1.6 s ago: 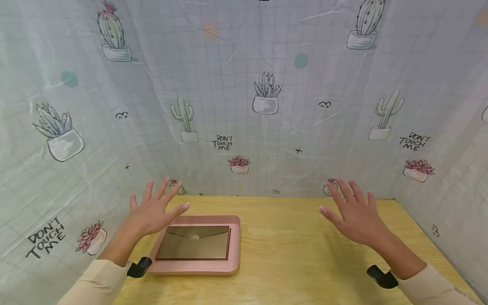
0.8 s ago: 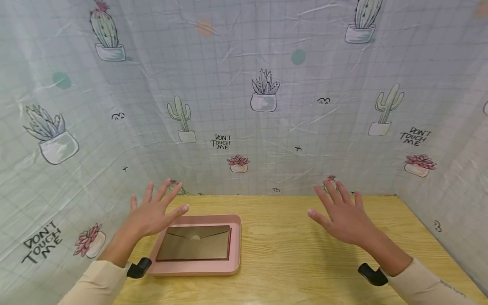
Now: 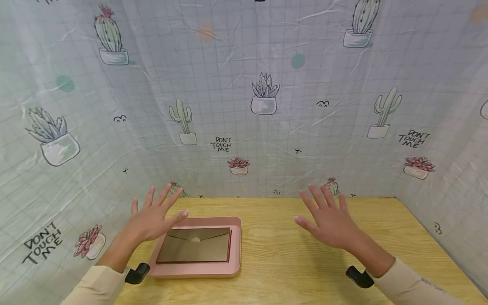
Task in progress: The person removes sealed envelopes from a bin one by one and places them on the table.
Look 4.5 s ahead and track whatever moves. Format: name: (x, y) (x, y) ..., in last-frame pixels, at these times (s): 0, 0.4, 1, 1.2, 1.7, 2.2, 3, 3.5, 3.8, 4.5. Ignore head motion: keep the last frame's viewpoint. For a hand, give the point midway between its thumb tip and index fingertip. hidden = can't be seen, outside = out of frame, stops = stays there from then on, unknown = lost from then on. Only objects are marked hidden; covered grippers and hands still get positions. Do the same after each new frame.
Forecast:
right hand: (297, 206) (291, 209) (281, 216) (278, 217) unknown

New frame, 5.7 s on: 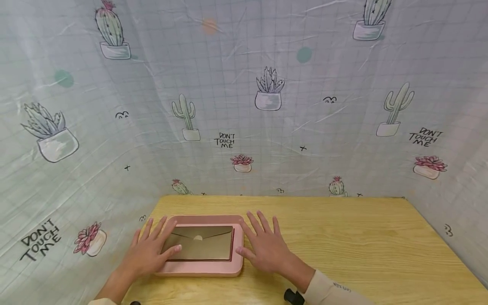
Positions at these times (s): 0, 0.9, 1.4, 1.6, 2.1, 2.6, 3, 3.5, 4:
left hand: (176, 234) (169, 235) (160, 239) stops

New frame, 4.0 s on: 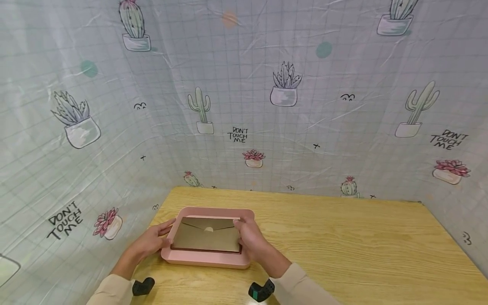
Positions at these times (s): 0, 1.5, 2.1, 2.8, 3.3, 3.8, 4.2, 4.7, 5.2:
gold sealed envelope: (207, 234) (207, 230) (209, 232) (222, 220) (238, 216) (249, 212) (258, 210) (269, 209) (279, 206)
right hand: (234, 217) (234, 222) (235, 223) (251, 214) (267, 209) (278, 206) (288, 205) (298, 202) (307, 201)

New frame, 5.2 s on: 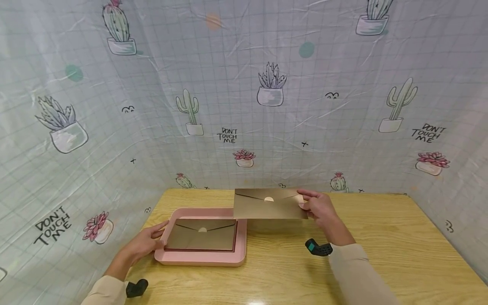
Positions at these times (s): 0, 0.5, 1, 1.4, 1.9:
gold sealed envelope: (269, 203) (279, 203) (289, 203) (298, 204) (307, 205)
right hand: (297, 198) (307, 197) (318, 199) (327, 200) (335, 200)

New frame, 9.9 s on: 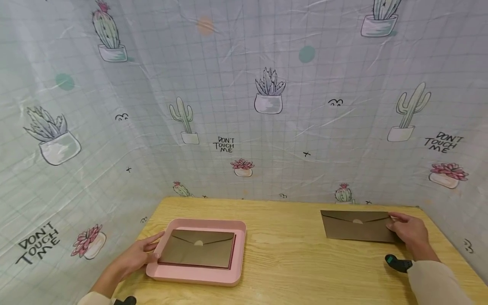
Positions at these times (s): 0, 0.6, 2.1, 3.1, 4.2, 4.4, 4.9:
right hand: (391, 220) (393, 221) (340, 220) (307, 231) (263, 244) (251, 246) (231, 243)

